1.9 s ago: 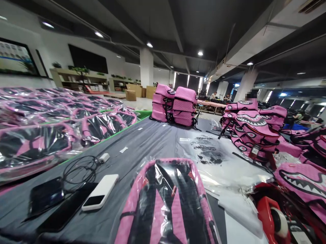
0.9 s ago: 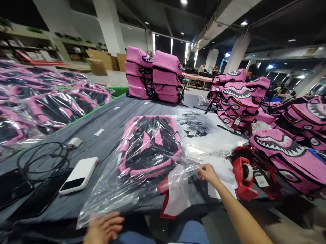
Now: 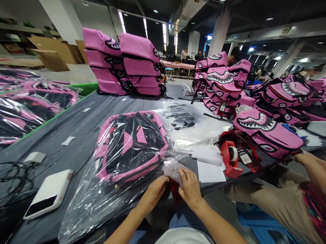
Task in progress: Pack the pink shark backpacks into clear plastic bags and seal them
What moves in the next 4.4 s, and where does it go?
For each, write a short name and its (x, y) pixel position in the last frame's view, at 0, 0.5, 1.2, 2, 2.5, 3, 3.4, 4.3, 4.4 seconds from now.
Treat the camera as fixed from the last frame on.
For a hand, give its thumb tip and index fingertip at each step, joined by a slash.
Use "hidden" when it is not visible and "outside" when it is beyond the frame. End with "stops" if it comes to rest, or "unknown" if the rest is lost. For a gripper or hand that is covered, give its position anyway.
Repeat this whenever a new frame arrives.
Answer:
pink backpack in clear plastic bag: (131, 149) (131, 149) (131, 149) (131, 149) (135, 148) (140, 151) (142, 151) (136, 162) (144, 157)
white translucent paper sleeve: (174, 171) (176, 184) (176, 191) (173, 197) hidden hidden hidden hidden hidden
red tag: (174, 190) (171, 202) hidden hidden hidden hidden hidden hidden hidden
left hand: (164, 184)/(170, 183) (169, 181)/(177, 183) (170, 186)/(179, 182) (172, 190)/(180, 187) unknown
right hand: (183, 188)/(179, 170) (186, 192)/(182, 191) (181, 171)/(176, 169) (180, 169)/(177, 158) (187, 144)/(182, 143) (196, 165)/(194, 162) (197, 176)/(200, 178) (210, 184)/(210, 186) (198, 181)/(204, 187)

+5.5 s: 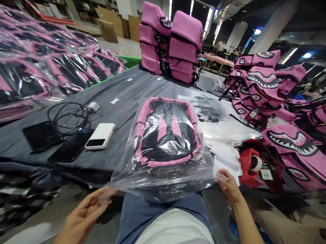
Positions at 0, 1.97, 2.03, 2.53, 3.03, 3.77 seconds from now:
left hand: (108, 203)/(105, 192) (167, 163)/(163, 168) (167, 164)/(162, 167) unknown
right hand: (218, 179)/(219, 173) (240, 164)/(239, 166) (253, 169)/(251, 172) (260, 174)/(258, 182) (254, 182)/(249, 190) (182, 156)/(185, 147)

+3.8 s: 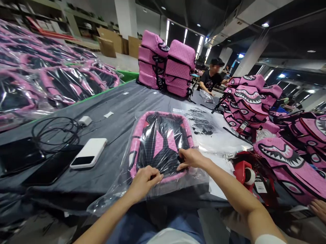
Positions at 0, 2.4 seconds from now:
left hand: (162, 174)/(155, 185) (140, 183)/(142, 178)
right hand: (177, 172)/(180, 162) (215, 192)/(214, 198)

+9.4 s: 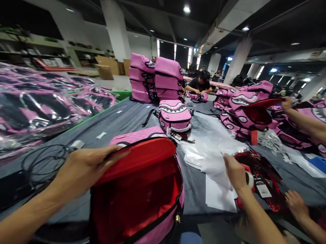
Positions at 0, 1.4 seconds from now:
pink shark backpack with red lining: (140, 186) (136, 192)
right hand: (218, 165)/(217, 162) (148, 173)/(147, 176)

